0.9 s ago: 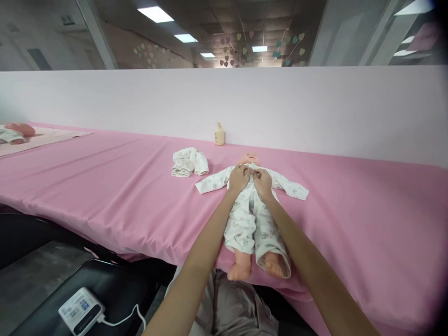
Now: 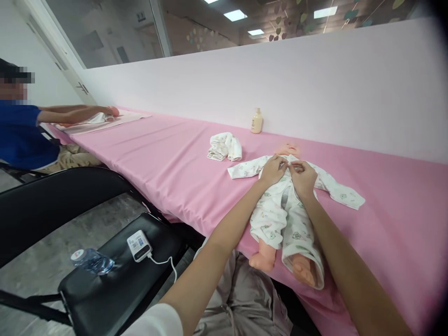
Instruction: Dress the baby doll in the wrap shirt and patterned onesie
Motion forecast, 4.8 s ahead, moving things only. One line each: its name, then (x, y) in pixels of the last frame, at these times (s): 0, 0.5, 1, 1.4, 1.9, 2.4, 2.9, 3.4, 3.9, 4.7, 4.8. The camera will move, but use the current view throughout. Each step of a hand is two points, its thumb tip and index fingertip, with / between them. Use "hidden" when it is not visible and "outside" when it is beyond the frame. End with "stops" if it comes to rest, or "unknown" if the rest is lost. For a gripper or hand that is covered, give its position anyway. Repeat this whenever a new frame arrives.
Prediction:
white patterned baby shirt: (288, 175) (287, 173) (289, 173) (290, 173) (291, 167) (293, 166) (297, 169) (297, 170) (323, 184) (329, 190) (329, 190)
white patterned baby pants: (285, 219) (285, 219) (285, 219) (285, 219) (285, 219) (285, 219) (285, 219) (285, 219) (285, 219) (287, 209) (286, 210)
left hand: (287, 164)/(288, 164) (286, 163)/(288, 164) (288, 163)/(289, 163) (287, 165)/(288, 166) (290, 175)/(290, 176) (289, 175)/(290, 176) (293, 175)/(293, 176) (291, 174)/(288, 169) (256, 158)/(260, 160) (282, 171)/(279, 161) (282, 170)/(279, 162)
right hand: (291, 167)/(291, 164) (291, 166)/(291, 164) (294, 167)/(294, 161) (290, 172)/(293, 160) (294, 177)/(293, 177) (294, 178)/(294, 178) (295, 178)/(293, 178) (303, 177)/(301, 178) (371, 193)/(367, 193) (296, 167)/(295, 160) (297, 168)/(295, 164)

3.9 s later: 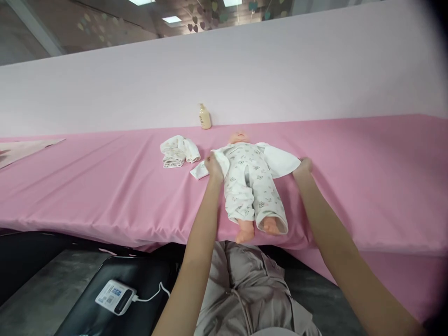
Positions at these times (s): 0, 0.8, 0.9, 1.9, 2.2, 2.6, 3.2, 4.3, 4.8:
white patterned baby pants: (251, 189) (249, 189) (249, 190) (259, 207) (259, 207) (262, 212) (259, 219) (270, 333) (212, 313)
left hand: (214, 155)/(217, 156) (239, 158)/(233, 151) (238, 159)/(234, 152) (246, 203)/(241, 194) (257, 232)/(238, 193) (253, 225)/(246, 212) (260, 239)/(247, 224) outside outside
right hand: (301, 154)/(298, 155) (249, 151)/(246, 146) (249, 153)/(247, 149) (273, 225)/(264, 186) (271, 234)/(266, 184) (271, 233)/(264, 188) (265, 235)/(259, 196) outside outside

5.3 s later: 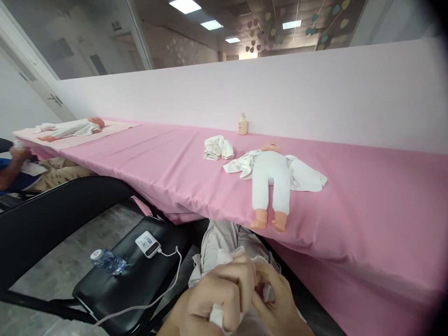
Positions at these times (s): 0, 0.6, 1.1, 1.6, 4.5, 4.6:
white patterned baby pants: (242, 297) (221, 279) (256, 241) (257, 253) (204, 165) (204, 165)
right hand: (248, 288)/(248, 275) (261, 266)/(256, 263) (326, 240)/(322, 234) (290, 214)/(288, 210) (250, 161)/(252, 154) (250, 162)/(253, 152)

